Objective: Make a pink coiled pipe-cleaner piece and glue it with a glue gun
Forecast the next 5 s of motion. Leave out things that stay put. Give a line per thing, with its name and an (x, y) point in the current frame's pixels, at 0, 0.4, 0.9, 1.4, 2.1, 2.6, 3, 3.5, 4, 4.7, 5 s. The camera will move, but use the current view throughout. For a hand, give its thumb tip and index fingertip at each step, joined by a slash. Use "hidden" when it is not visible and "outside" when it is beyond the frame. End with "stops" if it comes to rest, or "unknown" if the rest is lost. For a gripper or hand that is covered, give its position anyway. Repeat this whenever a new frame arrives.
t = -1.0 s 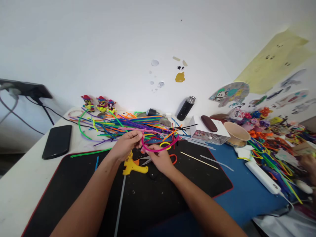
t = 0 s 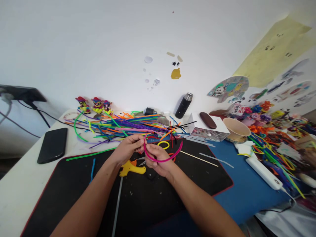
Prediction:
magenta pipe cleaner: (162, 161) (162, 168) (163, 161) (166, 155) (164, 164) (159, 165) (160, 158) (158, 155) (142, 158) (137, 157) (141, 155)
light pink coiled pipe-cleaner piece: (141, 150) (141, 150) (141, 150) (141, 150) (144, 147) (142, 137) (144, 140) (149, 142) (150, 146) stops
left hand: (145, 140)/(144, 144) (146, 141)/(144, 144) (145, 142)/(144, 145) (143, 137)/(144, 139) (144, 148)/(143, 147) (146, 137)/(145, 133) (147, 139)/(142, 134) (152, 142)/(150, 140) (154, 145)/(153, 143) (155, 146)/(156, 143) (155, 146)/(156, 143)
right hand: (146, 145)/(143, 151) (145, 146)/(142, 151) (145, 146)/(143, 152) (150, 145)/(149, 150) (151, 148)/(150, 154) (151, 147)/(150, 153) (153, 145)/(152, 150) (154, 142)/(155, 149) (154, 140)/(155, 147) (156, 139)/(157, 145) (156, 140)/(155, 141)

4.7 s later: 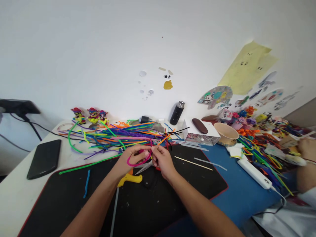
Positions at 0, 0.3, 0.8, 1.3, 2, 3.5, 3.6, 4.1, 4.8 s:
magenta pipe cleaner: (133, 165) (137, 162) (138, 164) (132, 173) (138, 166) (141, 151) stops
light pink coiled pipe-cleaner piece: (146, 153) (146, 153) (146, 152) (137, 140) (137, 139) (144, 143) stops
left hand: (151, 153)/(152, 149) (151, 153)/(152, 150) (149, 150)/(149, 147) (137, 143)/(137, 137) (139, 141)/(138, 136) (143, 145)/(145, 140) stops
right hand: (151, 146)/(152, 152) (151, 147)/(151, 148) (152, 147)/(153, 150) (149, 152)/(151, 157) (144, 151)/(147, 156) (143, 153)/(146, 157) stops

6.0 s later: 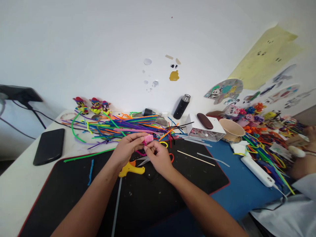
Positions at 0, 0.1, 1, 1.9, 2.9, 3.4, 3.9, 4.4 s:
right hand: (145, 148)/(147, 151) (145, 147)/(147, 151) (145, 147)/(147, 146) stops

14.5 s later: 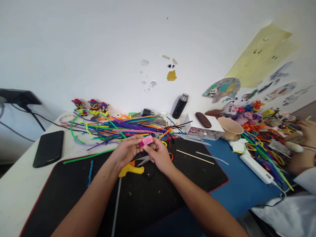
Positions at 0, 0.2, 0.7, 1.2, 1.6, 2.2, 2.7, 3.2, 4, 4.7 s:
magenta pipe cleaner: (142, 144) (142, 144) (141, 144) (141, 143) (139, 142) (138, 140) (139, 141) (134, 138) (138, 141) (139, 141)
light pink coiled pipe-cleaner piece: (148, 140) (148, 140) (147, 140) (147, 140) (145, 138) (143, 137) (144, 137) (139, 135) (143, 137) (144, 137)
left hand: (142, 140)/(143, 139) (143, 140)/(143, 139) (142, 140)/(143, 139) (142, 139)/(142, 138) (140, 138)/(141, 137) (139, 136)/(139, 136) (141, 137)/(140, 137) (135, 134)/(135, 134) (140, 137)/(140, 137) (140, 138)/(140, 137)
right hand: (144, 145)/(146, 144) (144, 145)/(146, 144) (144, 145)/(145, 144) (143, 145)/(145, 144) (141, 143)/(143, 142) (140, 141)/(141, 141) (141, 142)/(141, 140) (136, 139)/(137, 138) (140, 141)/(140, 139) (141, 142)/(141, 139)

